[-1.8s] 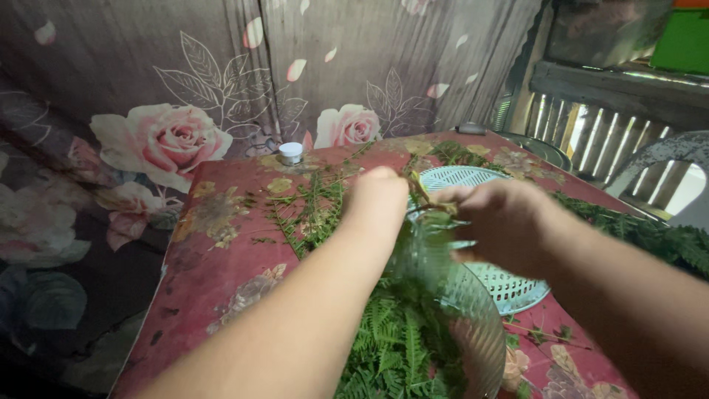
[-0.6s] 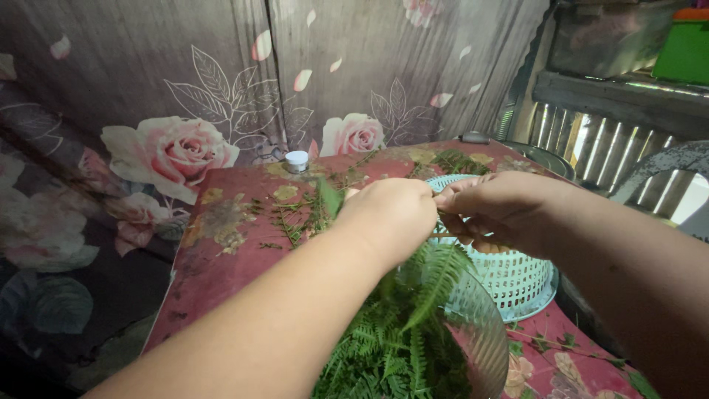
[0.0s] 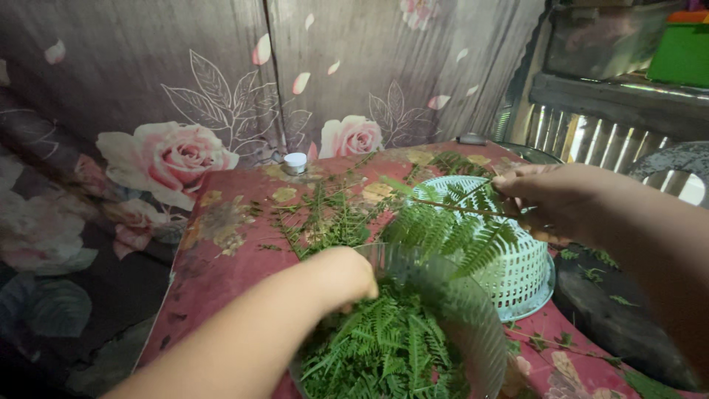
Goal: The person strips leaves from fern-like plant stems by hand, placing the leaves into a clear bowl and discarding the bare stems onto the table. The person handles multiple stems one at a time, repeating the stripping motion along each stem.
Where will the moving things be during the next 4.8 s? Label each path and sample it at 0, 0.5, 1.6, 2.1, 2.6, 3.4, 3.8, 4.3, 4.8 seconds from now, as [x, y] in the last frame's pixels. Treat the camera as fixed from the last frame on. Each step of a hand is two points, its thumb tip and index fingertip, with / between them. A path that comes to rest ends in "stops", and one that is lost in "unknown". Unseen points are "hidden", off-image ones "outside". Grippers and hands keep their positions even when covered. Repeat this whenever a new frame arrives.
leafy green fern stem: [460, 211] [438, 201] [422, 202] [458, 180] [440, 197] [442, 211] [435, 222] [442, 219] [428, 217]
left hand: [372, 260]/[370, 267] [453, 223]/[455, 229] [431, 228]/[427, 239] [375, 272]/[373, 272] [440, 201]/[437, 206] [431, 226]/[434, 233] [422, 236]/[419, 250] [395, 215]/[401, 216] [413, 212]/[412, 220]
right hand: [502, 184]/[503, 195] [480, 187]/[473, 195] [444, 224]/[445, 232] [491, 210]/[488, 218] [465, 219]/[465, 231] [438, 216]/[444, 228] [447, 239]/[449, 238] [442, 240]/[457, 234] [428, 229]/[440, 230]

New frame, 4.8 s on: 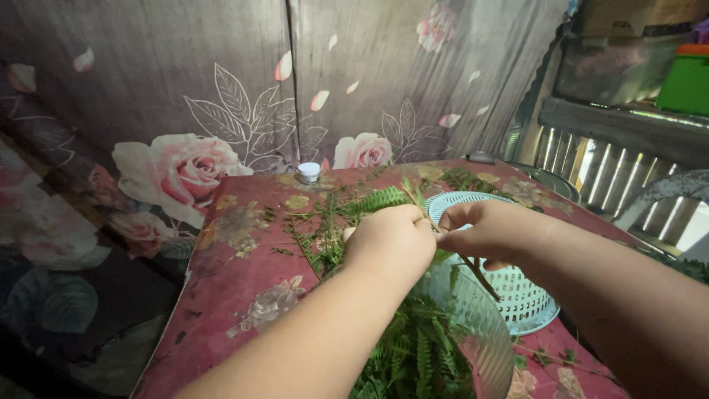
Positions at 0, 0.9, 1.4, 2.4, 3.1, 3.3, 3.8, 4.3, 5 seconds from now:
leafy green fern stem: [436, 229] [420, 239] [429, 262] [425, 284] [407, 291] [397, 290] [423, 301] [453, 297] [471, 272]
left hand: [422, 224]/[421, 232] [410, 244]/[414, 249] [357, 306]/[365, 307] [376, 290]/[363, 276] [383, 288]/[381, 276] [379, 285]/[374, 283] [401, 285]/[397, 282] [417, 273]/[415, 276] [379, 301]/[382, 306]
right hand: [435, 242]/[448, 243] [423, 240]/[421, 248] [434, 269]/[436, 279] [432, 303]/[435, 299] [418, 310]/[419, 307] [414, 312]/[415, 303] [412, 280]/[421, 289] [421, 268]/[431, 276] [446, 241]/[462, 258]

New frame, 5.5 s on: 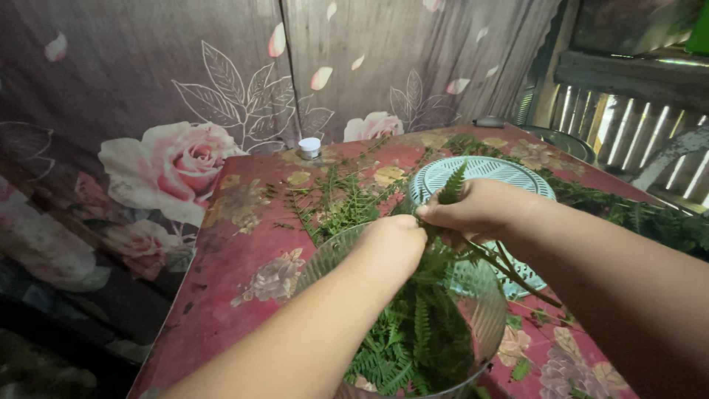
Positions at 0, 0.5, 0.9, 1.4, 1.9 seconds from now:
leafy green fern stem: [463, 241] [454, 248] [443, 235] [441, 219] [431, 214]
left hand: [420, 235]/[416, 242] [408, 237]/[411, 241] [400, 247]/[403, 253] [426, 225]/[420, 214] [432, 219]/[414, 218]
right hand: [425, 213]/[437, 228] [424, 231]/[428, 235] [437, 218]/[442, 222] [427, 238]/[438, 242] [424, 244]/[420, 229]

